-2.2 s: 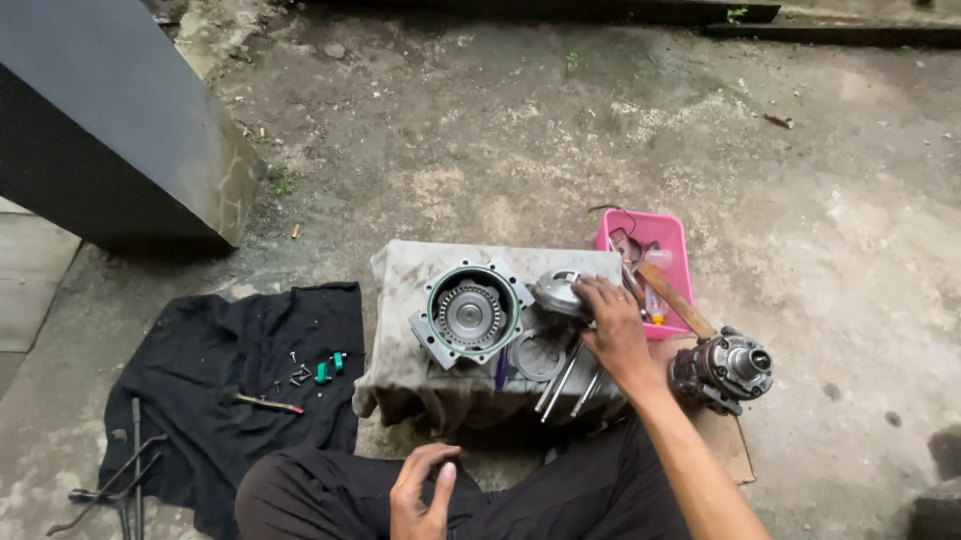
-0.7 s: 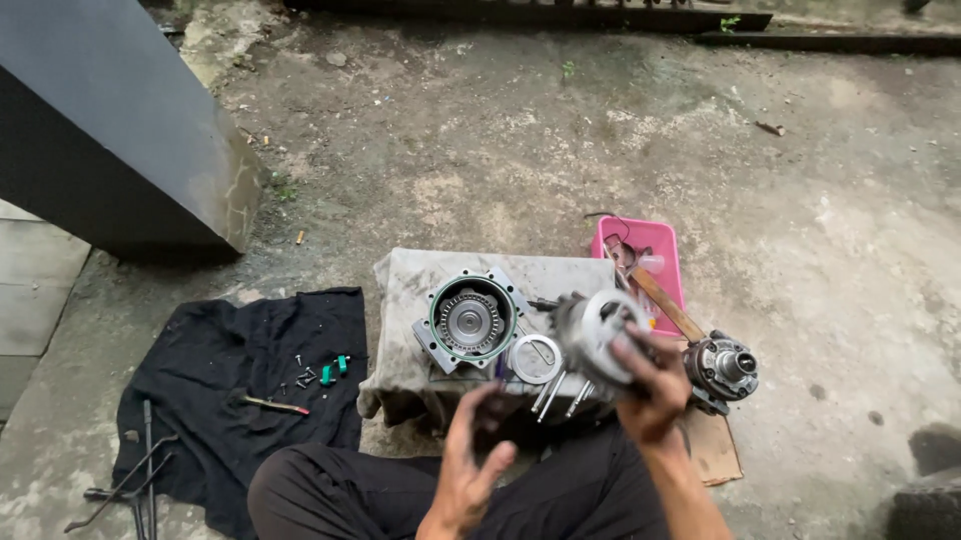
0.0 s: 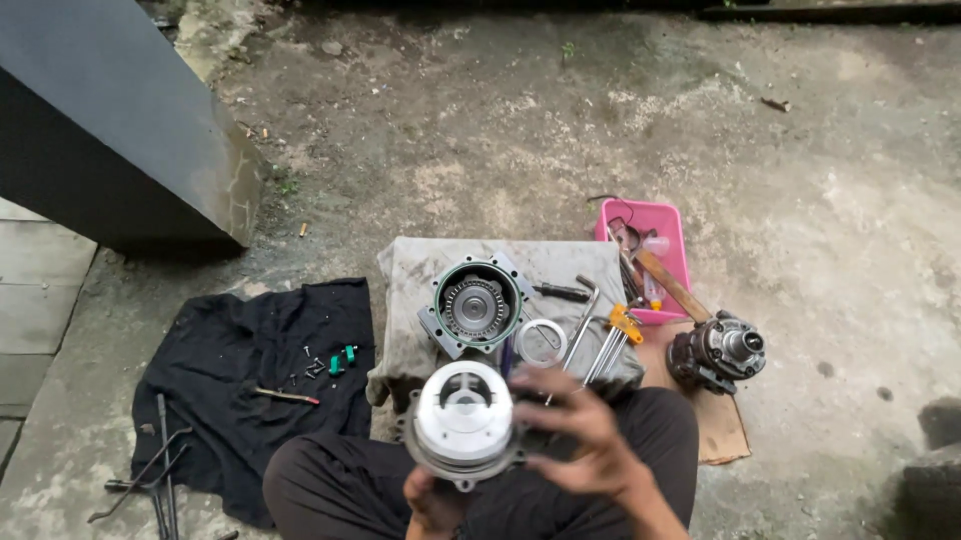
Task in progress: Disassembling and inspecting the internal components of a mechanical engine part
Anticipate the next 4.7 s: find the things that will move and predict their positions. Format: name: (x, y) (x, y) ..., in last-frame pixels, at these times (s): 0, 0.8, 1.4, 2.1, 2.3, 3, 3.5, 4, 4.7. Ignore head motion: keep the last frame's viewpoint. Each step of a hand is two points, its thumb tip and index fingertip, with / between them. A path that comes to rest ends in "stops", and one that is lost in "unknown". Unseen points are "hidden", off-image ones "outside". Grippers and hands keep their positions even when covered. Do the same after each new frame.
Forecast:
round compressor cover with shaft: (464, 423) (455, 418) (469, 425) (470, 427) (469, 428) (483, 442) (484, 441) (487, 439) (483, 424)
flat metal ring: (541, 342) (563, 335) (471, 412) (468, 413) (468, 414) (479, 424) (483, 425) (489, 420) (483, 406)
left hand: (430, 469)/(446, 404) (422, 462)/(443, 414) (446, 469)/(467, 419) (441, 475)/(463, 415) (439, 476)/(466, 413) (445, 489)/(469, 426) (449, 492)/(477, 435) (444, 490)/(475, 432) (452, 474)/(467, 411)
right hand: (530, 452)/(516, 410) (575, 336)/(582, 330) (487, 446)/(477, 433) (478, 478)/(460, 445) (477, 484)/(452, 442) (486, 483)/(465, 458) (497, 492)/(475, 436) (528, 426)/(515, 374) (509, 438)/(506, 421)

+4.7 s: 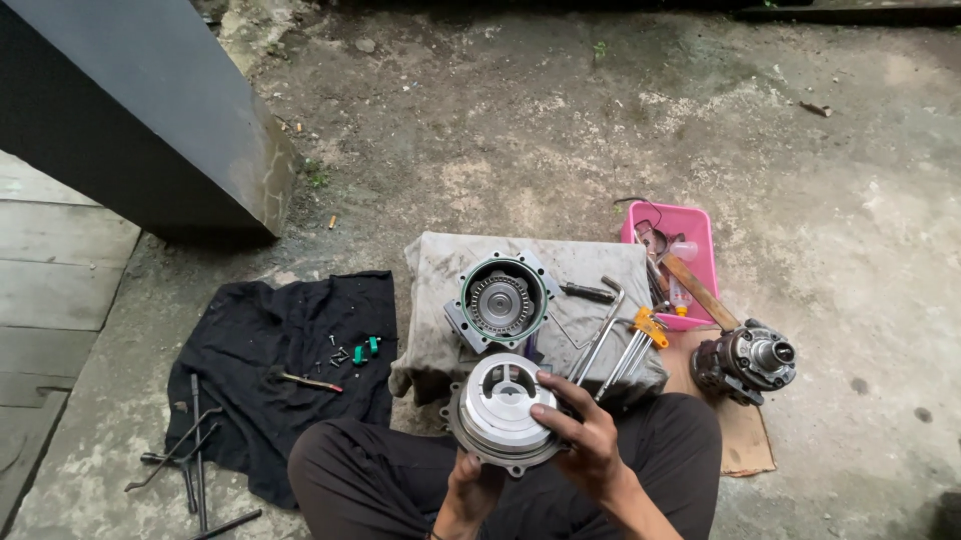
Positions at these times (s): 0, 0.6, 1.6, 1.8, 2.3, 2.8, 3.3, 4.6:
round compressor cover with shaft: (506, 413) (518, 412) (513, 322) (510, 315) (509, 300) (512, 286) (515, 291) (514, 301)
left hand: (474, 460)/(489, 400) (470, 448)/(489, 378) (489, 299)/(486, 294) (490, 287)/(483, 289) (493, 272)/(481, 290) (491, 257)/(490, 260) (492, 268)/(485, 274) (499, 275)/(486, 270)
right hand: (532, 427)/(530, 411) (557, 438)/(550, 401) (531, 322)/(533, 333) (531, 308)/(527, 323) (533, 307)/(532, 305) (543, 286)/(551, 299) (543, 293)/(545, 298) (537, 312)/(550, 317)

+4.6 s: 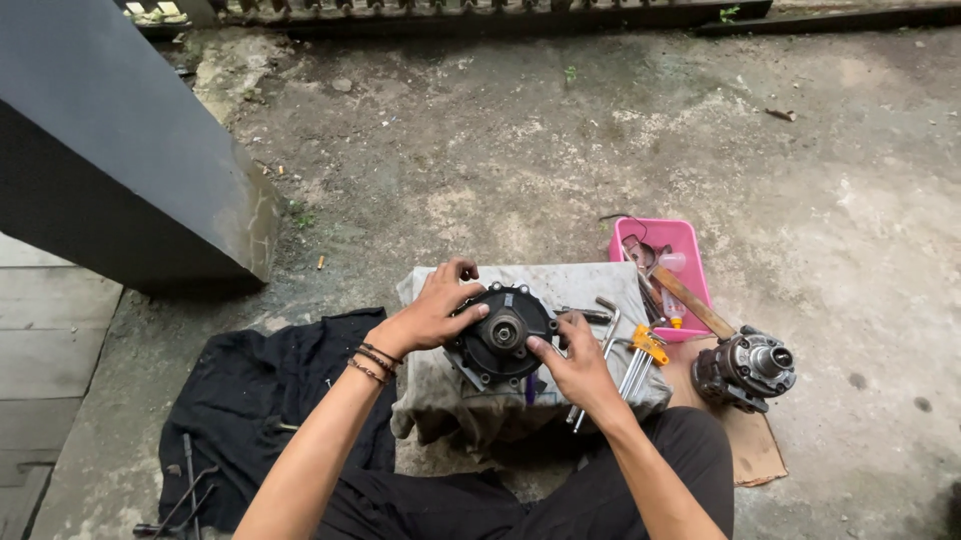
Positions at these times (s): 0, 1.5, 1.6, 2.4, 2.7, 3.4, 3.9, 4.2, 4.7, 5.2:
left hand: (488, 309)/(474, 303) (484, 304)/(484, 288) (483, 303)/(483, 288) (500, 330)/(449, 274) (524, 379)/(458, 286) (526, 384)/(460, 285) (518, 382)/(457, 293) (514, 365)/(452, 289) (456, 338)/(454, 334) (457, 341)/(452, 333)
right hand: (528, 342)/(543, 345) (533, 329)/(547, 306) (534, 329)/(548, 306) (542, 325)/(545, 301) (538, 327)/(541, 303) (541, 331)/(546, 293) (540, 308)/(538, 296) (537, 321)/(539, 303) stops

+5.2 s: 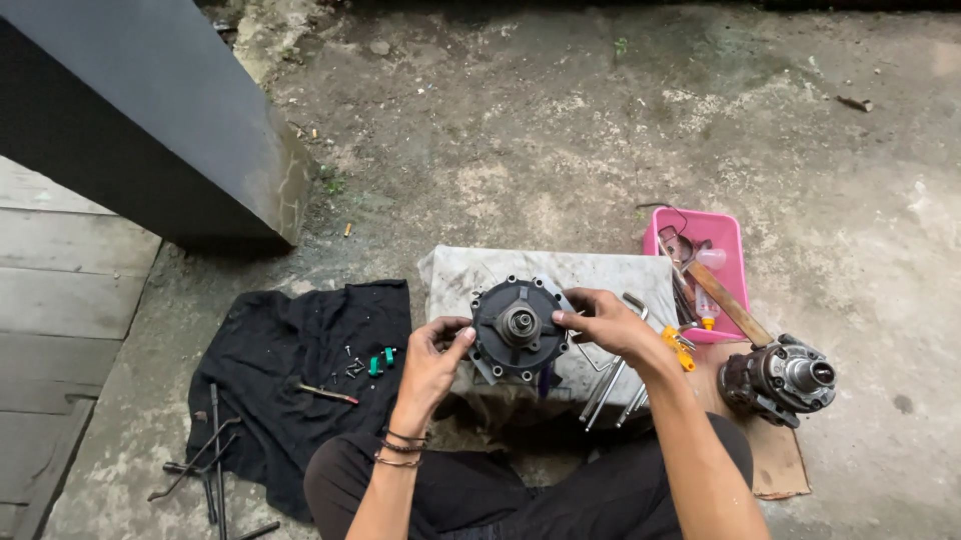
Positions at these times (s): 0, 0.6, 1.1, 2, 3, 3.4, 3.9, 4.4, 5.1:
left hand: (474, 332)/(470, 323) (497, 358)/(469, 332) (501, 358)/(452, 316) (477, 332)/(471, 318) (328, 377)/(331, 361) (345, 366)/(347, 354) (356, 364)/(348, 352) (345, 355)/(336, 351) (485, 428)/(495, 422)
right hand: (556, 317)/(560, 300) (540, 282)/(554, 301) (535, 277)/(550, 300) (536, 280)/(549, 295) (513, 422)/(529, 421) (473, 433)/(469, 435) (474, 432)/(467, 423) (475, 435)/(469, 425) (490, 441)/(487, 407)

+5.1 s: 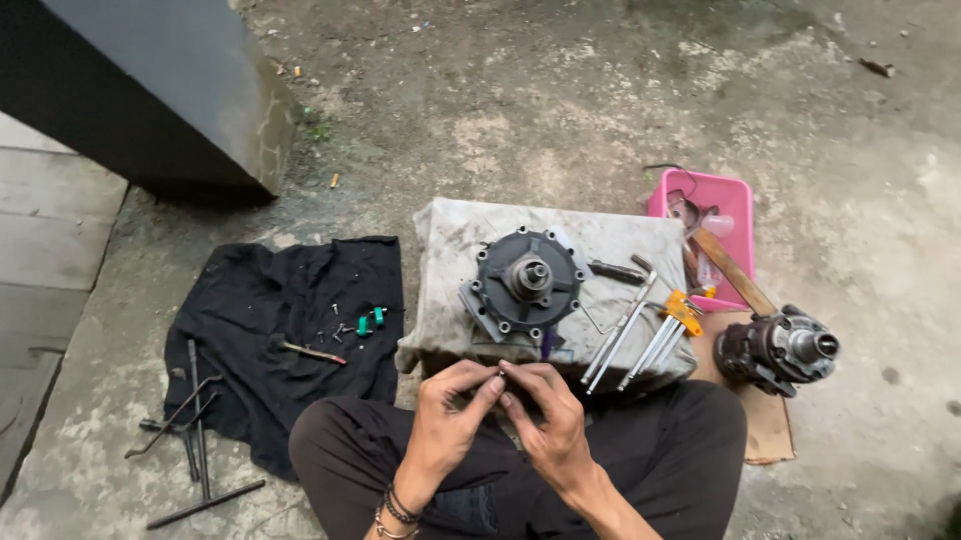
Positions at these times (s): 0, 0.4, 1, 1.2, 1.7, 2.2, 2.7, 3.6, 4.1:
round compressor cover with shaft: (529, 280) (529, 280) (529, 280) (529, 280) (523, 273) (522, 270) (522, 269) (512, 268) (512, 268)
compressor housing with green gasket: (512, 299) (512, 299) (512, 299) (512, 299) (513, 289) (513, 286) (514, 285) (508, 289) (496, 285)
small steel bolt: (500, 372) (516, 379) (578, 359) (551, 337) (528, 320) (528, 319) (529, 317) (533, 320) (518, 320)
left hand: (499, 385)/(508, 380) (517, 396)/(518, 389) (477, 384)/(483, 369) (489, 370)/(484, 333) (526, 332)/(516, 299) (527, 324)/(522, 301) (528, 327)/(519, 301) (502, 334)/(462, 295) (323, 335)/(320, 313)
right hand: (502, 399)/(500, 365) (527, 404)/(515, 375) (575, 370)/(573, 347) (549, 348)/(550, 323) (543, 326)/(534, 318) (542, 325)/(534, 320) (549, 327)/(546, 329) (532, 323)/(543, 322) (546, 350)/(553, 311)

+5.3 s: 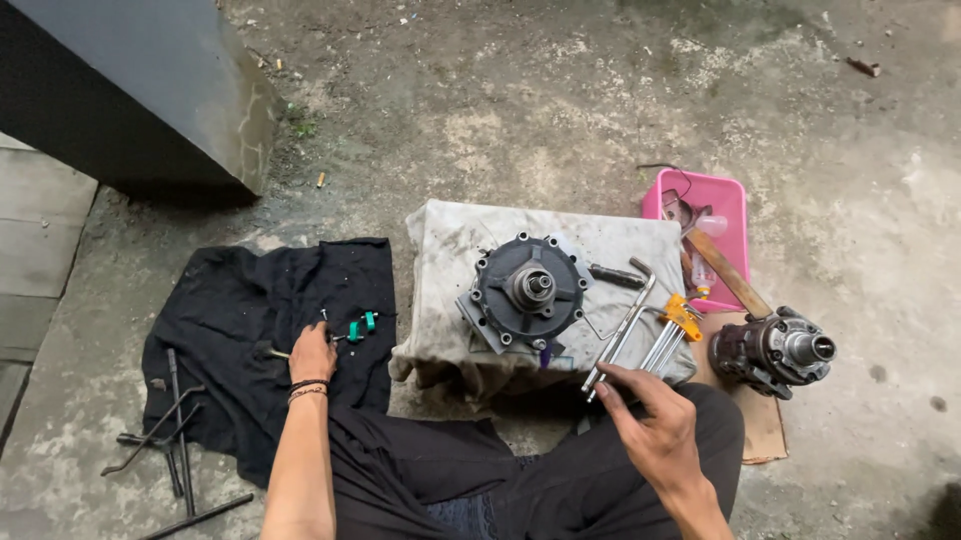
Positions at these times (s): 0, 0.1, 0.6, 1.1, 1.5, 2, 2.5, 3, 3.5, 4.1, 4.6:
round compressor cover with shaft: (530, 289) (530, 289) (530, 289) (530, 289) (530, 289) (530, 289) (533, 297) (512, 268) (508, 249) (502, 245) (497, 233)
small steel bolt: (539, 343) (539, 343) (539, 343) (539, 343) (539, 343) (539, 343) (539, 343) (517, 319) (509, 291) (496, 288) (484, 269)
small steel bolt: hidden hidden (287, 333) (427, 366) (597, 405) (614, 343) (590, 276) hidden hidden hidden hidden
left hand: (330, 345)/(326, 330) (330, 345)/(323, 331) (296, 337)/(285, 330) (505, 414)/(503, 394) (607, 425)/(610, 400) (570, 406)/(553, 377) (558, 368)/(496, 250) (525, 334)/(490, 223) (519, 312)/(488, 211) (506, 307)/(494, 211) (492, 293)/(485, 211)
right hand: (601, 392)/(602, 368) (605, 392)/(607, 371) (608, 367)/(609, 342) (589, 398)/(580, 368) (598, 422)/(585, 415) (614, 359)/(612, 333) (608, 315)/(601, 271) (579, 299)/(563, 234) (564, 267)/(553, 222) (539, 212)/(519, 197) (549, 196)/(523, 182)

